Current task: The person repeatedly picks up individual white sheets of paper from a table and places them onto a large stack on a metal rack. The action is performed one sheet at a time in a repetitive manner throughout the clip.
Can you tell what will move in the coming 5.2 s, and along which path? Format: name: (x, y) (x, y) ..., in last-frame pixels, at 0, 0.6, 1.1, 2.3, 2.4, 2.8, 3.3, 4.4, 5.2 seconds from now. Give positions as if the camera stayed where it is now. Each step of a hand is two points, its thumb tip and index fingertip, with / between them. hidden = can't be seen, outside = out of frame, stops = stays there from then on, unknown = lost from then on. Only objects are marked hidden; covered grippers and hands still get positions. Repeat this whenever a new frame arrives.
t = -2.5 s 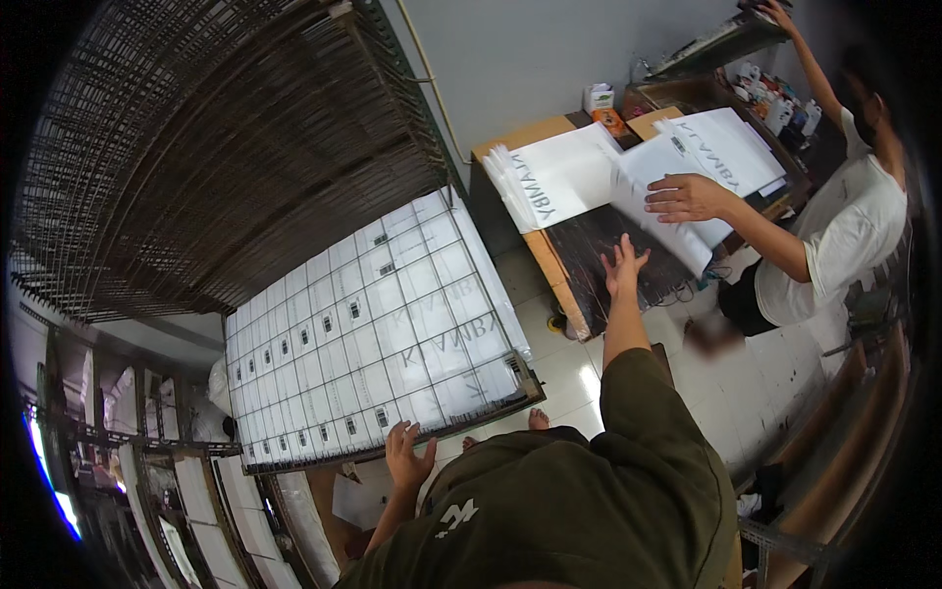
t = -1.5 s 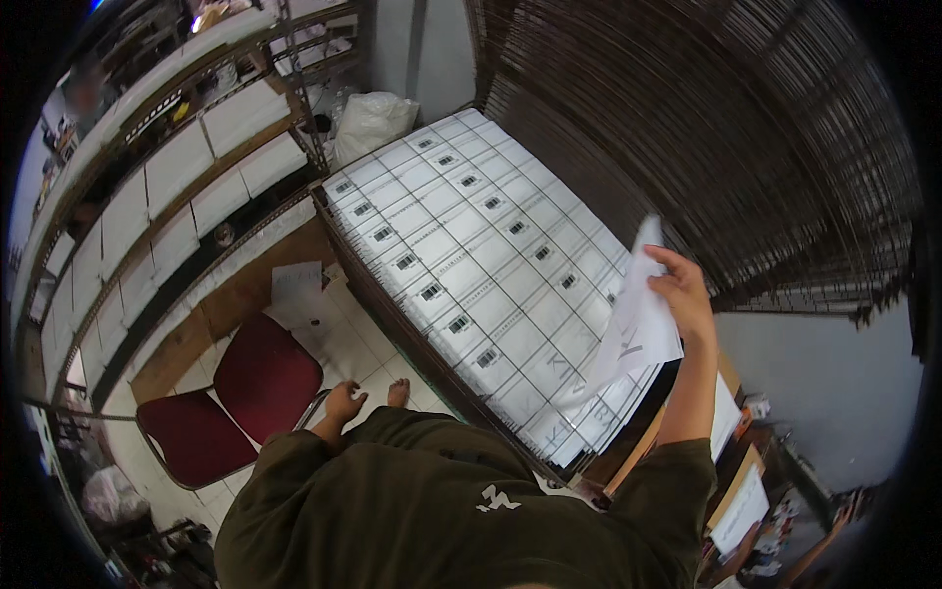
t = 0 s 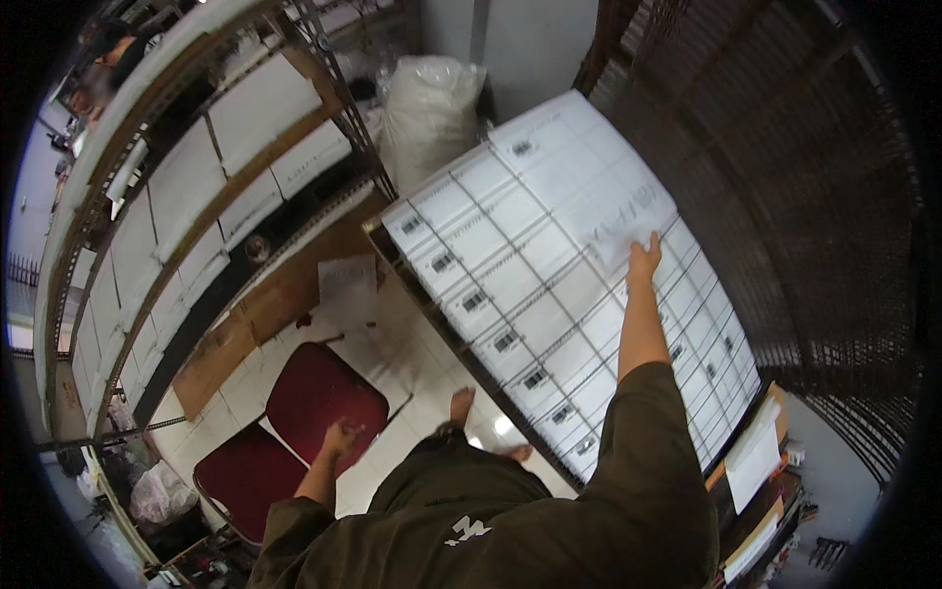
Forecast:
white printed sheet: (581, 184) (543, 111) stops
white printed sheet: hidden hidden (765, 564) (765, 564) (755, 571) (737, 549) (748, 485) (621, 224) (611, 210)
left hand: (365, 430)/(353, 424) (408, 391)/(399, 362) (455, 441)/(444, 420) (476, 452)/(466, 439) (470, 443)/(463, 429) (495, 461)/(488, 439) (432, 405)/(423, 385) (392, 460)/(380, 455) (405, 483)/(390, 477)
right hand: (633, 243)/(652, 231) (682, 281)/(691, 264) (717, 501)/(721, 500) (713, 537)/(702, 538) (707, 532)/(702, 527) (704, 530)/(706, 528) (785, 453)/(808, 429) (660, 288)/(678, 270) (649, 268)/(670, 252)

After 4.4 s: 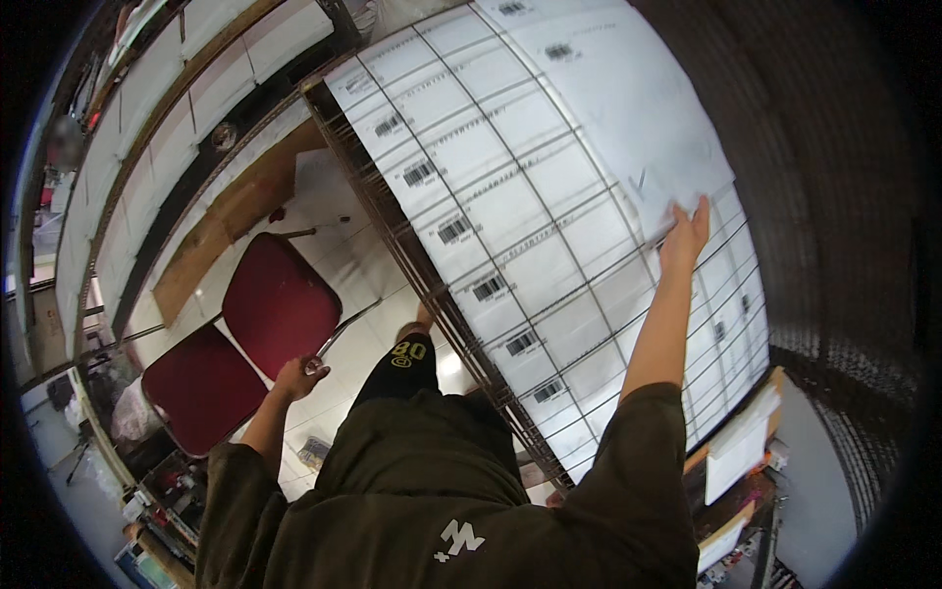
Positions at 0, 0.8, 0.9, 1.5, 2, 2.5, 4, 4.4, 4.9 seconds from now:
white printed sheet: (633, 110) (624, 99) (630, 101) (603, 39) stops
white printed sheet: hidden hidden hidden (715, 545) (715, 545) (715, 545) (707, 517) (798, 409) (732, 138)
left hand: (327, 370)/(319, 363) (337, 399)/(325, 390) (328, 387)/(317, 379) (348, 314)/(346, 303) (402, 306)/(392, 296) (462, 367)/(451, 355) (367, 319)/(362, 301) (334, 281)/(334, 259) (335, 252)/(331, 234)
right hand: (676, 207)/(701, 194) (665, 181)/(693, 170) (664, 183)/(692, 173) (696, 343)/(730, 339) (621, 508)/(624, 508) (612, 501)/(628, 503) (735, 523)/(720, 538) (860, 400)/(875, 361) unknown

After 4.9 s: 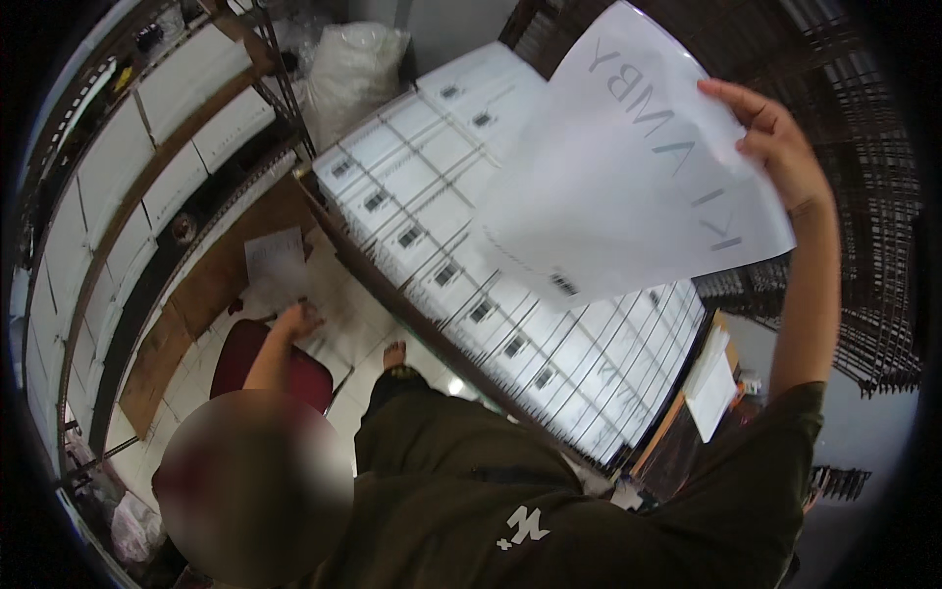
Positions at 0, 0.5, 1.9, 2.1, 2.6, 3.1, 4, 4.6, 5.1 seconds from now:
white printed sheet: (626, 177) (570, 191) (579, 183) stops
white printed sheet: hidden hidden (736, 478) (736, 478) (736, 478) (736, 478) (681, 457) (744, 435) (718, 427)
left hand: (321, 321)/(312, 306) (334, 467)/(322, 465) (352, 387)/(344, 383) (397, 363)/(389, 357) (444, 376)/(430, 367) (418, 413)/(405, 400) (426, 421)/(413, 407) (390, 411)/(375, 404) (416, 396)/(401, 385)
right hand: (748, 159)/(706, 93) (613, 254)/(625, 235) (636, 369)/(648, 364) (639, 450)/(645, 452) (634, 475)/(638, 477) (690, 458)/(676, 469) (673, 455)/(671, 459) (774, 464)/(772, 481) (687, 457)/(684, 457)

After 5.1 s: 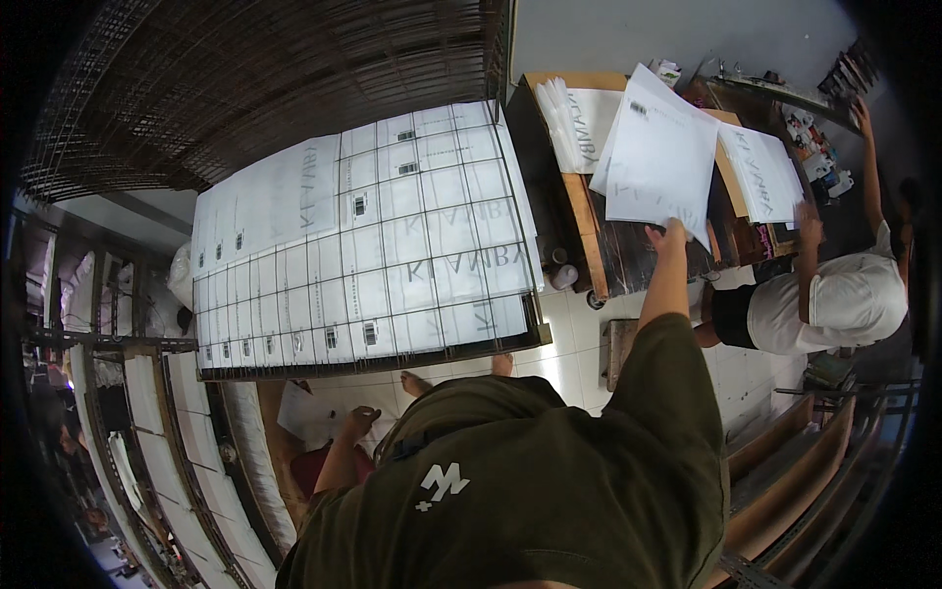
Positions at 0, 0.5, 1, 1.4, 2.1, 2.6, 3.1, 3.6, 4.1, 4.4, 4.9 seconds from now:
white printed sheet: (662, 155) (644, 76) (247, 218) (303, 183) (321, 180) (275, 187) stops
white printed sheet: (603, 174) (626, 199) stops
white printed sheet: hidden hidden hidden (686, 173) (686, 173) (686, 173) (686, 173) (646, 214) (316, 252) (174, 315) (297, 180)
left hand: (380, 411)/(374, 411) (392, 422)/(387, 421) (381, 442)/(379, 446) (378, 459)/(379, 465) (366, 460)/(367, 464) (364, 452)/(367, 454) (353, 405)/(348, 403) (370, 408)/(367, 406) (378, 412)/(375, 415) (383, 432)/(380, 435) (384, 452)/(382, 457)
right hand: (675, 215)/(677, 217) (640, 9)/outside (224, 159)/(199, 165) (395, 158)/(390, 124) (388, 169)/(388, 145) (423, 184)/(431, 159) (636, 246)/(648, 260) (652, 244)/(670, 239) (443, 153)/(405, 125) (288, 207)/(250, 217) (421, 157)/(415, 123)

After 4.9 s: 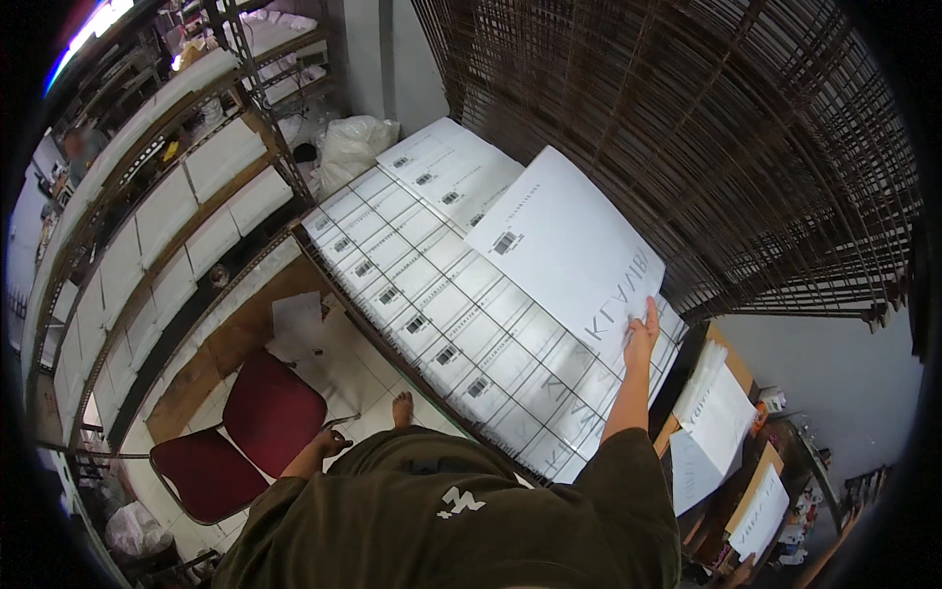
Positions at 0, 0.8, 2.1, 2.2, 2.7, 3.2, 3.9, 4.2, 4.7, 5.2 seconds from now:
white printed sheet: (574, 250) (569, 263) (538, 224) stops
white printed sheet: (758, 515) (758, 515) (758, 515) (758, 515) (758, 515) (758, 515) (689, 440) (630, 411) (624, 303) (597, 292)
left hand: (351, 443)/(342, 441) (343, 438)/(331, 435) (462, 387)/(461, 351) (463, 387)/(462, 351) (452, 384)/(446, 351) (449, 385)/(448, 353) (431, 348)/(418, 314) (425, 343)/(413, 309) stops
right hand: (633, 323)/(650, 297) (614, 308)/(628, 291) (579, 477)/(607, 471) (578, 478)/(606, 469) (607, 476)/(632, 473) (695, 487)/(689, 501) (720, 425)/(744, 406) (648, 371)/(633, 337) (708, 342)/(720, 300) (639, 337)/(653, 318)

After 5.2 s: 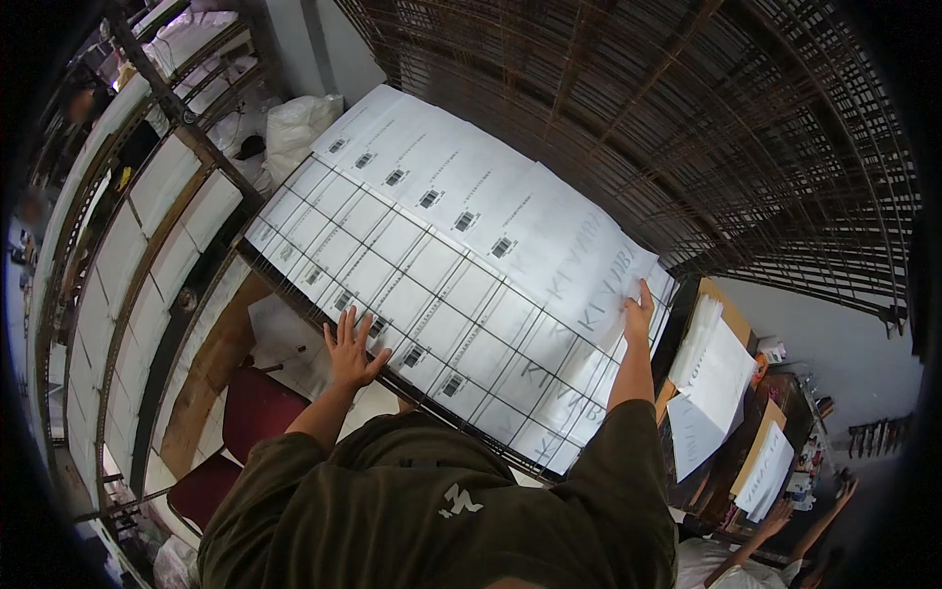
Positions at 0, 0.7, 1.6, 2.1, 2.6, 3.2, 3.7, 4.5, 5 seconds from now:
white printed sheet: (765, 471) (765, 471) (765, 471) (765, 471) (765, 471) (722, 406) (662, 399) (602, 277) (597, 281)
left hand: (388, 352)/(369, 317) (390, 350)/(372, 316) (434, 376)/(420, 340) (437, 375)/(427, 344) (437, 380)/(428, 346) (453, 394)/(443, 359) (454, 397)/(439, 360) unknown
right hand: (627, 303)/(640, 279) (633, 299)/(651, 283) (587, 448)/(619, 442) (641, 456)/(657, 458) (696, 458)/(692, 459) (728, 416)/(736, 405) (726, 411)/(704, 377) (654, 329)/(664, 308) (647, 324)/(658, 306)

